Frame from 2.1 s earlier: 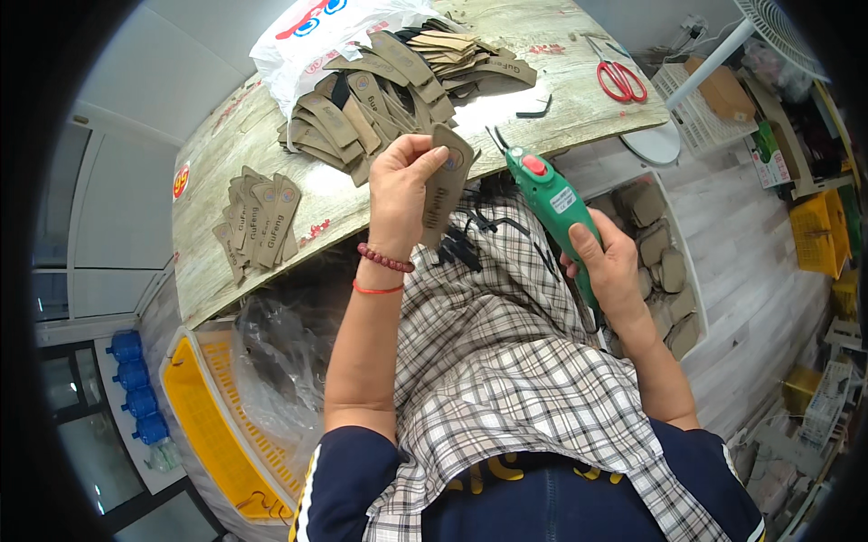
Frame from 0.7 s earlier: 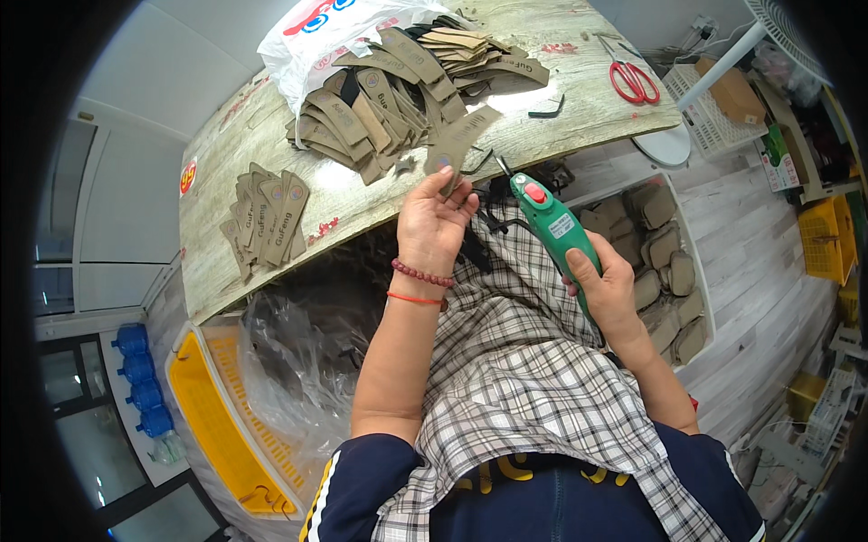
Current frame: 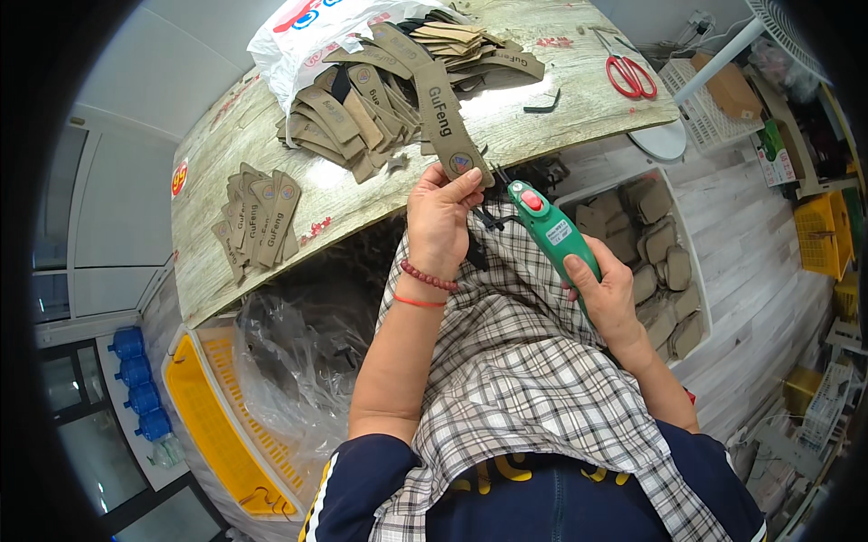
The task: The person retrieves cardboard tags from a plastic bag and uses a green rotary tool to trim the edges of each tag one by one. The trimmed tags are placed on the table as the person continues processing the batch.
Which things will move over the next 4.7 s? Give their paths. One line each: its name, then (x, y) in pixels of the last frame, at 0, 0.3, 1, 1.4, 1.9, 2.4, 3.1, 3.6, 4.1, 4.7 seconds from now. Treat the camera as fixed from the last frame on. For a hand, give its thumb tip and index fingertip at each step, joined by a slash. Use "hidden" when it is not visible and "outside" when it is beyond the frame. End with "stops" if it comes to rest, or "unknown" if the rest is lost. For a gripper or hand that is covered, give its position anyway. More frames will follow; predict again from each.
green rotary trimming tool: (557, 240) (556, 238) (556, 223) (555, 234) (550, 231) (552, 237) (525, 213) (545, 225) (553, 221) (554, 224)
brown GuFeng tag: (445, 122) (453, 125) (462, 130) (412, 130) (404, 135) (282, 219) stops
brown GuFeng tag: hidden hidden hidden hidden hidden (335, 117) (371, 142) (467, 169) (487, 185) (464, 172)
left hand: (471, 170)/(466, 161) (482, 172)/(478, 165) (495, 184)/(494, 175) (457, 166)/(450, 160) (450, 168)/(440, 163) (297, 156)/(303, 151) (349, 132)/(343, 135) (437, 145)/(441, 140) (464, 160)/(470, 155) (447, 158)/(452, 150)
right hand: (568, 258)/(565, 240) (566, 258)/(565, 238) (566, 240)/(561, 225) (565, 252)/(561, 237) (563, 249)/(560, 233) (562, 250)/(557, 236) (535, 231)/(534, 212) (553, 242)/(551, 224) (563, 240)/(557, 221) (567, 244)/(559, 225)

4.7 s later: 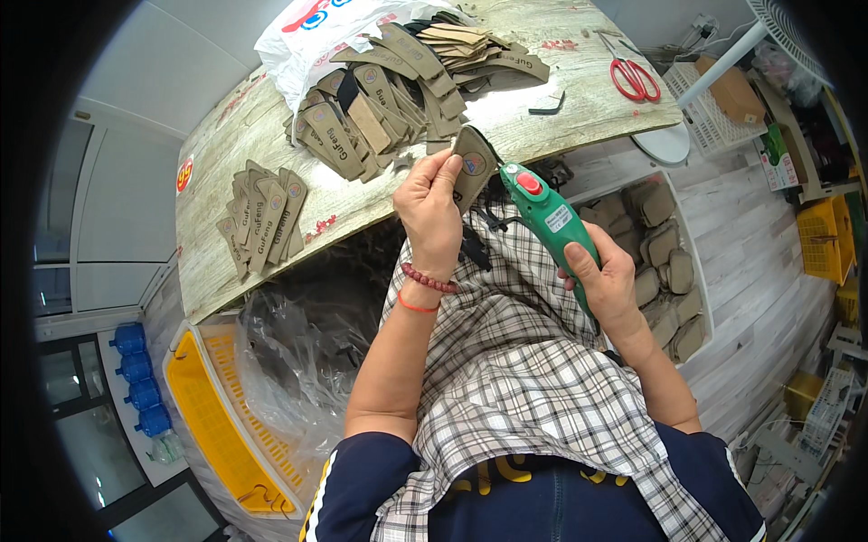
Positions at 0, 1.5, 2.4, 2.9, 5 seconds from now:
green rotary trimming tool: (557, 225) (534, 215) (564, 219) (558, 225) (540, 221)
brown GuFeng tag: (468, 172) (264, 217) (264, 217) (264, 217) hidden
brown GuFeng tag: (335, 140) (394, 153) (497, 196) (468, 174) (281, 220)
brown GuFeng tag: hidden (322, 141) (322, 141) (322, 141) (450, 160)
left hand: (452, 158)/(457, 151) (370, 130)/(369, 126) (478, 162)/(486, 159) (457, 157)/(463, 154) (422, 143)/(422, 134)
right hand: (569, 244)/(562, 226) (541, 233)/(539, 218) (575, 237)/(568, 221) (570, 245)/(561, 228) (548, 238)/(545, 221)

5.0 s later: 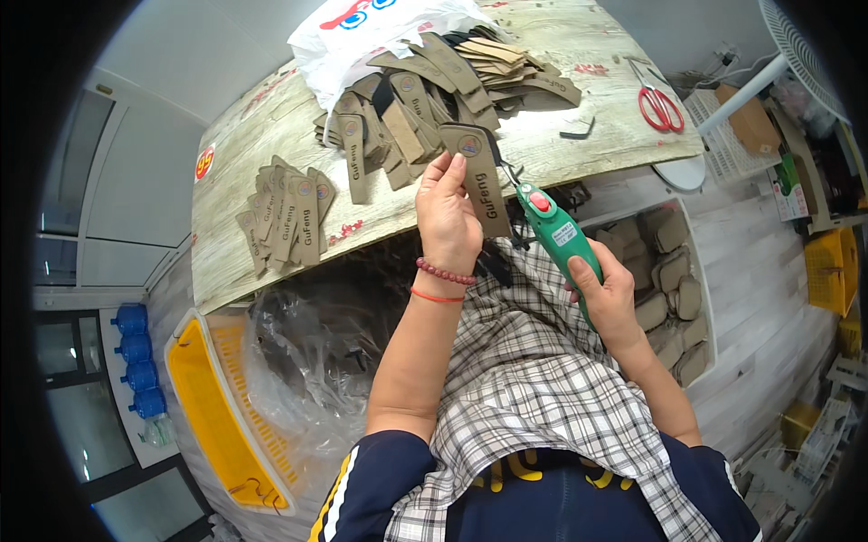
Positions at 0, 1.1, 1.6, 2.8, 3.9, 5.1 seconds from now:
green rotary trimming tool: (564, 243) (592, 246) hidden (585, 260) (580, 268) (571, 254)
brown GuFeng tag: (480, 176) (528, 211) (513, 200) (493, 182) (474, 154) (294, 207)
left hand: (457, 158)/(457, 148) (516, 181)/(521, 177) (505, 183)/(510, 177) (496, 203)/(497, 198) (505, 191)/(498, 182) (345, 143)/(331, 147)
right hand: (572, 260)/(568, 243) (602, 263)/(594, 247) unknown

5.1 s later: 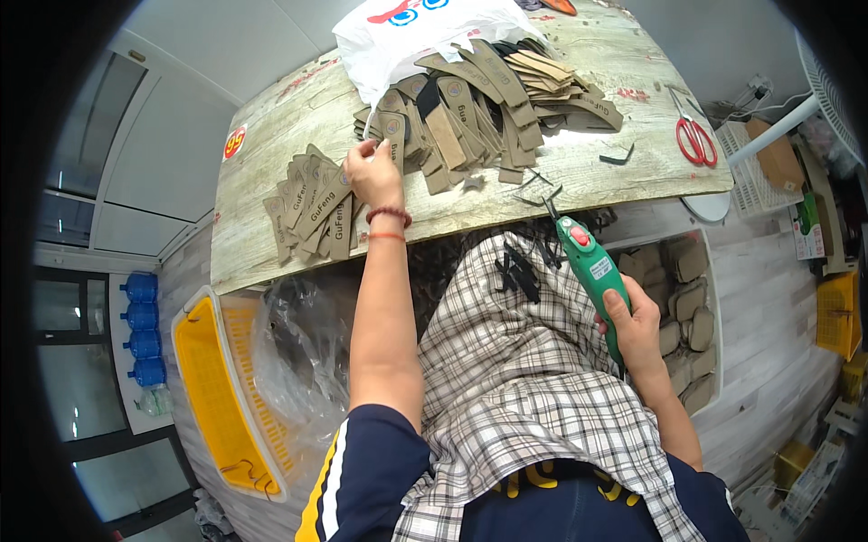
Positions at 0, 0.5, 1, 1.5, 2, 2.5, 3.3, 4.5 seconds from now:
green rotary trimming tool: (601, 276) (588, 257) (610, 264) (618, 262) (613, 267) (626, 263) (613, 294) (614, 284)
brown GuFeng tag: (392, 146) (451, 159) (555, 198) (561, 229) (546, 214) (519, 193) (526, 179) (544, 186)
left hand: (385, 139)/(370, 141) (424, 133)/(427, 132) (530, 171)/(528, 174) (542, 191)/(548, 190) (538, 189)/(541, 188) (490, 165)/(491, 165) (542, 214)/(539, 202) (560, 227)/(558, 218)
right hand: (607, 291)/(600, 277) (596, 274)/(592, 259) (617, 283)/(611, 267) (626, 281)/(616, 265) (622, 287)/(613, 272) (634, 281)/(623, 266) (621, 311)/(616, 293) (622, 302)/(616, 286)

